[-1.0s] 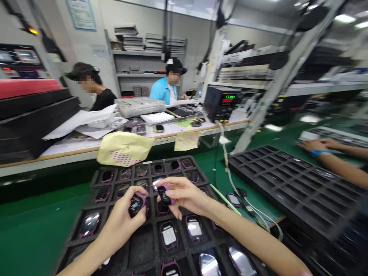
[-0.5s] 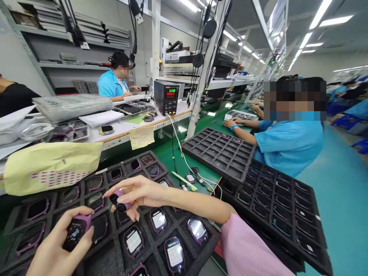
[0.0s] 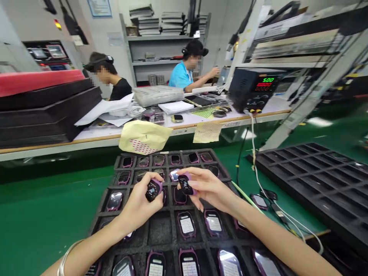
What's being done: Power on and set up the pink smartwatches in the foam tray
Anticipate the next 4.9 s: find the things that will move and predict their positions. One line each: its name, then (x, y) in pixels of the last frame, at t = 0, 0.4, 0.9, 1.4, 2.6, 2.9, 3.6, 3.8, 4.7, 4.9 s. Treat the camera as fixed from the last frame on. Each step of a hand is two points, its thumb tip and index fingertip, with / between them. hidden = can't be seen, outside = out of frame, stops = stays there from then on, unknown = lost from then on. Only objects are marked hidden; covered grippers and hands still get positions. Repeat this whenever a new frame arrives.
pink smartwatch: (153, 190) (154, 186) (160, 184) (161, 185) (163, 193) (159, 224) (156, 223) stops
pink smartwatch: (185, 184) (181, 183) (185, 181) (185, 183) (199, 190) hidden hidden hidden hidden hidden
pink smartwatch: hidden hidden hidden hidden hidden (159, 193) (160, 184) (156, 183) (152, 187) (154, 188)
pink smartwatch: (180, 196) (180, 196) (180, 196) (180, 196) (180, 196) (178, 194) (180, 181) (179, 178) (176, 188) (177, 187)
left hand: (160, 192)/(162, 180) (163, 190)/(163, 175) (161, 190)/(165, 172) (164, 190)/(167, 173) (168, 208)/(170, 181) (170, 244)/(164, 214) (166, 184)/(163, 188) (161, 176)/(165, 175) (162, 192)/(162, 176) (162, 193)/(162, 174)
right hand: (190, 184)/(177, 172) (185, 183)/(174, 169) (184, 185)/(177, 171) (183, 184)/(176, 171) (199, 200)/(191, 182) (179, 194)/(178, 192) (175, 174)/(169, 167) (182, 175)/(174, 162) (182, 185)/(168, 175) (182, 185)/(168, 173)

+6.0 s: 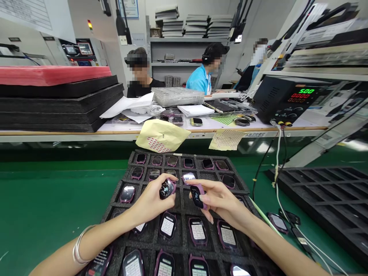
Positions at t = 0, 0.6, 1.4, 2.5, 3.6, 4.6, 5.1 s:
pink smartwatch: (167, 189) (167, 191) (168, 187) (172, 191) (173, 194) (173, 198) (173, 198)
pink smartwatch: hidden hidden hidden hidden hidden (149, 198) (164, 173)
left hand: (174, 194)/(178, 182) (173, 195)/(178, 183) (175, 192)/(175, 179) (180, 189)/(178, 185) (181, 208)/(180, 186) (152, 194)/(151, 193) (173, 168)/(174, 166)
right hand: (199, 196)/(186, 178) (200, 194)/(188, 179) (196, 191)/(185, 179) (193, 191)/(185, 177) (195, 185)/(187, 174) (197, 191)/(186, 178) (197, 190)/(185, 175)

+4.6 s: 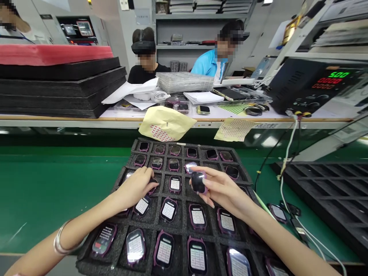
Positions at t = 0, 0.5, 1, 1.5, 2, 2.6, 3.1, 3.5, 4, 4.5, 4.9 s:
pink smartwatch: (152, 184) (169, 161) (167, 172) (168, 178) (166, 175) (166, 176) (164, 174) (171, 176) (175, 180) (173, 181) (169, 176)
left hand: (156, 181)/(155, 179) (178, 156)/(178, 155) (177, 177)/(176, 159) (175, 182)/(178, 168) (172, 179)/(176, 166) (171, 180)/(176, 169) (171, 178)/(175, 166) (180, 184)/(179, 170) (175, 186)/(182, 170) (176, 187)/(181, 171) (177, 186)/(176, 165)
right hand: (202, 180)/(190, 167) (202, 179)/(189, 164) (200, 180)/(187, 167) (198, 185)/(188, 169) (200, 184)/(188, 168) (202, 183)/(190, 168) (205, 181)/(193, 168) (202, 181)/(189, 167) (198, 184)/(191, 163) (196, 182)/(190, 164) (192, 194)/(186, 170)

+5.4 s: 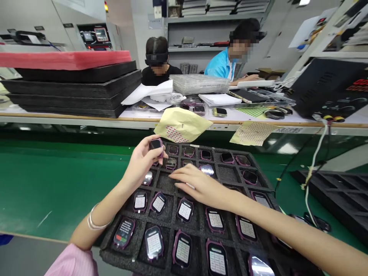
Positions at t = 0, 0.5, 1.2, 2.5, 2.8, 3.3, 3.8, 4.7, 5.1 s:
pink smartwatch: (156, 146) (138, 147) (164, 175) (165, 180) (165, 180) (165, 180) (164, 181) (170, 176) (171, 178)
pink smartwatch: (147, 178) (147, 176) (186, 176) (187, 183) (190, 184) (189, 182) (187, 184) (192, 178) (193, 180)
left hand: (164, 149)/(163, 137) (144, 146)/(144, 136) (172, 183)/(173, 165) (172, 185)/(178, 170) (171, 186)/(178, 173) (171, 184)/(176, 172) (171, 185)/(176, 173) (171, 180)/(177, 165) (173, 182)/(180, 167)
right hand: (177, 184)/(168, 179) (139, 180)/(143, 179) (191, 175)/(181, 164) (192, 183)/(180, 170) (194, 183)/(183, 170) (193, 183)/(183, 169) (192, 183)/(182, 170) (194, 182)/(187, 166) (195, 184)/(187, 166)

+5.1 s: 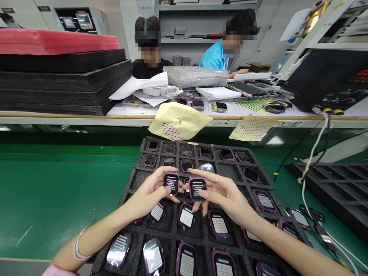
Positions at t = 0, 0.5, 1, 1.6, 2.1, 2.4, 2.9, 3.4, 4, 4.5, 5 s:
pink smartwatch: (171, 183) (171, 183) (166, 184) (147, 166) (162, 182) (159, 181) (161, 187) (160, 190) (161, 187) (160, 186) (158, 183)
pink smartwatch: (198, 188) (200, 187) (187, 185) (167, 186) stops
pink smartwatch: (168, 163) (168, 163) (168, 163) (170, 161) (187, 163) (189, 173) (191, 184) (188, 189) (189, 190) (191, 188) (189, 190)
left hand: (174, 188)/(180, 170) (177, 183)/(179, 172) (172, 181)/(176, 171) (155, 167)/(156, 152) (172, 182)/(172, 168) (172, 185)/(167, 167) (172, 194)/(173, 178) (169, 198)/(172, 187) (168, 193)/(171, 181) (168, 191)/(171, 179) (171, 190)/(171, 173)
right hand: (199, 190)/(188, 168) (203, 179)/(190, 168) (183, 194)/(179, 167) (166, 164)/(167, 162) (180, 162)/(183, 159) (194, 171)/(185, 160) (196, 181)/(183, 167) (193, 187)/(182, 174) stops

